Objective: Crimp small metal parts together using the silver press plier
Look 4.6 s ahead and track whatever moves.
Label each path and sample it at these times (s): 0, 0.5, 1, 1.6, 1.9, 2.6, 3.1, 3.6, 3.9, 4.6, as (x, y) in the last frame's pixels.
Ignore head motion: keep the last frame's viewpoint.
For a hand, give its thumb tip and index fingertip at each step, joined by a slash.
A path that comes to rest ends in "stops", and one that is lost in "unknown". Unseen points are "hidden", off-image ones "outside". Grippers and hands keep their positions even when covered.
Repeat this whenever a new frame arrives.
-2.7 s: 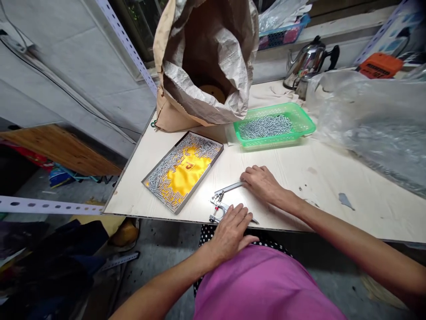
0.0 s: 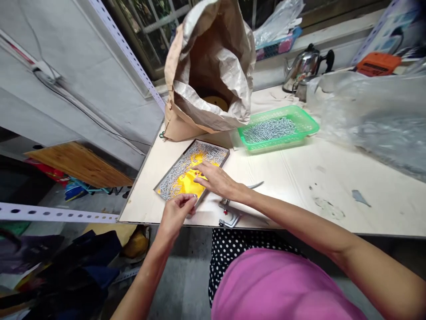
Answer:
silver press plier: (232, 210) (235, 207) (237, 207) (235, 206) (235, 206) (237, 204) (252, 204) (251, 200) (232, 201) (237, 192)
small metal pin: (193, 196) (225, 212) (227, 214) (227, 214) (226, 215) hidden hidden hidden hidden hidden
left hand: (200, 197)/(197, 199) (229, 212)/(224, 217) (233, 216)/(225, 219) (233, 219)/(224, 219) (231, 218)/(224, 220) (238, 212)/(234, 201) (255, 212)/(255, 195) (257, 203)/(254, 195) (267, 224)/(265, 205) (276, 237)/(266, 210)
right hand: (196, 180)/(192, 172) (258, 216)/(252, 210) (258, 217)/(255, 217) (260, 217)/(255, 185) (260, 220)/(248, 186) (260, 212)/(254, 200) (261, 211)/(259, 199) (260, 201)/(259, 197) (260, 193)/(258, 188) (223, 215)/(225, 217)

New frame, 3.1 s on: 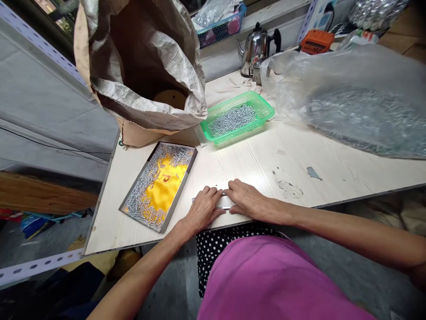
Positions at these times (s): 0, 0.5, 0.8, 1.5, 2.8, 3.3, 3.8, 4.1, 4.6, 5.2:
silver press plier: (222, 203) (221, 199) (202, 206) (206, 194) (202, 212) (206, 208) (208, 208) stops
left hand: (225, 212)/(224, 194) (226, 202)/(223, 194) (237, 221)/(233, 203) (247, 231)/(236, 206) (147, 181)/(152, 184) (199, 215)/(197, 218) (203, 218)/(198, 225) (205, 222)/(198, 228) (206, 222)/(199, 226) (200, 220)/(197, 227)
right hand: (231, 209)/(228, 197) (229, 199)/(227, 195) (228, 190)/(226, 185) (196, 223)/(197, 224) (223, 215)/(219, 212) (228, 212)/(224, 213) (230, 211)/(227, 213) (233, 210)/(229, 215) (226, 216)/(215, 186) (225, 210)/(212, 192)

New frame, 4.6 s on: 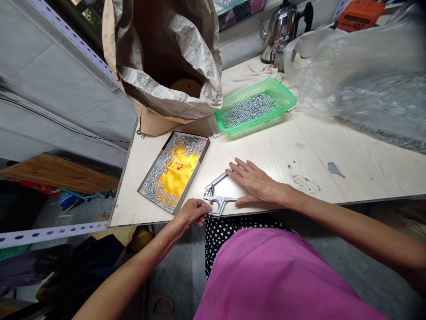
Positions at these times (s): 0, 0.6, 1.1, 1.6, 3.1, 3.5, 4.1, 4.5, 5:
silver press plier: (219, 197) (219, 196) (230, 192) (231, 192) (212, 196) (213, 196) (217, 193) stops
small metal pin: (210, 207) (211, 207) hidden hidden (208, 106) hidden hidden hidden hidden
left hand: (216, 208)/(209, 211) (210, 205)/(207, 211) (233, 202)/(234, 181) (234, 196)/(228, 191) (190, 174)/(193, 178) (186, 165)/(187, 169) (210, 198)/(208, 204) (210, 200)/(209, 205) (211, 201)/(207, 207)
right hand: (236, 204)/(227, 174) (235, 199)/(224, 180) (243, 203)/(236, 181) (238, 191)/(238, 191) (212, 114)/(211, 114) (224, 189)/(225, 189) (235, 199)/(237, 202) stops

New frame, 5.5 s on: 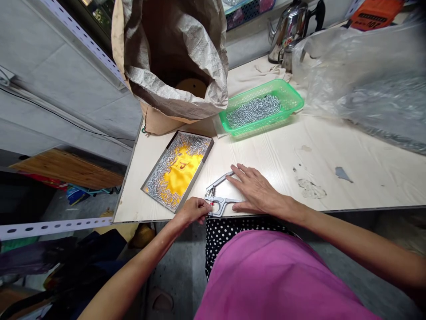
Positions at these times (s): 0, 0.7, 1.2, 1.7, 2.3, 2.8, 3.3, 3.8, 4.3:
silver press plier: (219, 197) (219, 198) (220, 197) (221, 198) (226, 199) (233, 191) (230, 187) (217, 196) (219, 185)
left hand: (217, 208)/(210, 213) (216, 209)/(210, 212) (217, 209)/(210, 211) (216, 208)/(211, 211) (228, 207)/(229, 191) (239, 199)/(234, 188) (236, 188)/(230, 186) (261, 224)/(254, 200) (264, 229)/(253, 204)
right hand: (235, 208)/(229, 179) (235, 204)/(230, 180) (235, 174)/(235, 178) (236, 185)/(237, 183) (236, 207)/(227, 183) (244, 198)/(243, 185) (239, 184)/(241, 183) (242, 174)/(243, 172) (211, 209)/(214, 208)

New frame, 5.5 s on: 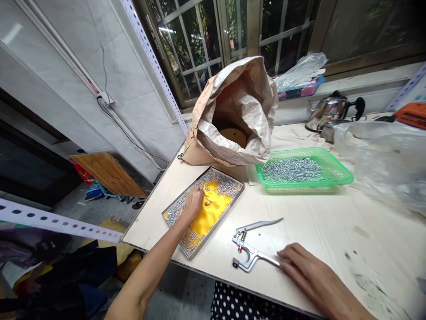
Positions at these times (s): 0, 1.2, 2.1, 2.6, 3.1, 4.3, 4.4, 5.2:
silver press plier: (250, 247) (249, 245) (250, 255) (251, 254) (268, 251) (247, 240) (244, 249) (253, 250)
small metal pin: hidden (242, 254) (242, 268) hidden hidden hidden hidden hidden
left hand: (203, 195)/(204, 198) (244, 253)/(240, 256) (243, 268)/(237, 274) (260, 271)/(256, 253) (277, 270)/(274, 247) (308, 304)/(297, 267) (306, 302)/(296, 267) (210, 199)/(215, 197)
right hand: (284, 262)/(278, 263) (279, 268)/(274, 260) (275, 280)/(272, 241) (273, 274)/(274, 257) (287, 270)/(284, 253) (264, 224)/(262, 220) (248, 244)/(246, 241) (285, 168)/(281, 160)

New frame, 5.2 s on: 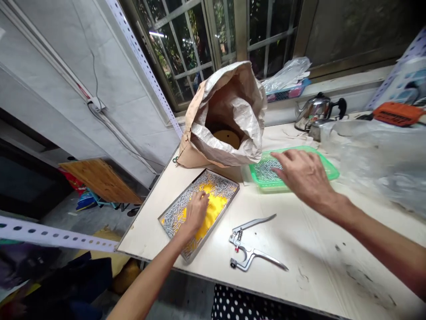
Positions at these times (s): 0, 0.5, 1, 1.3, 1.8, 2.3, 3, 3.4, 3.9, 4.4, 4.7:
silver press plier: (248, 249) (246, 242) (246, 244) (247, 244) (247, 246) (247, 250) (245, 252) (246, 252) (255, 251) (261, 251) (262, 251)
small metal pin: hidden hidden (238, 244) (239, 251) (239, 253) (240, 263) (241, 269) (240, 268) hidden hidden hidden
left hand: (205, 201)/(209, 199) (203, 193)/(203, 196) (242, 242)/(237, 244) (244, 252)/(236, 254) (246, 255)/(236, 260) (250, 268)/(238, 273) (250, 272)/(236, 278) (245, 268)/(235, 278) (266, 267)/(266, 237) (270, 260)/(264, 253) (269, 260)/(264, 252)
right hand: (273, 167)/(269, 159) (278, 259)/(273, 259) (277, 261)/(272, 258) (278, 264)/(273, 258) (281, 261)/(277, 263) (283, 262)/(278, 265) (271, 271)/(257, 228) (271, 265)/(268, 246) (272, 267)/(266, 244) (276, 255)/(277, 255) (276, 255)/(275, 254)

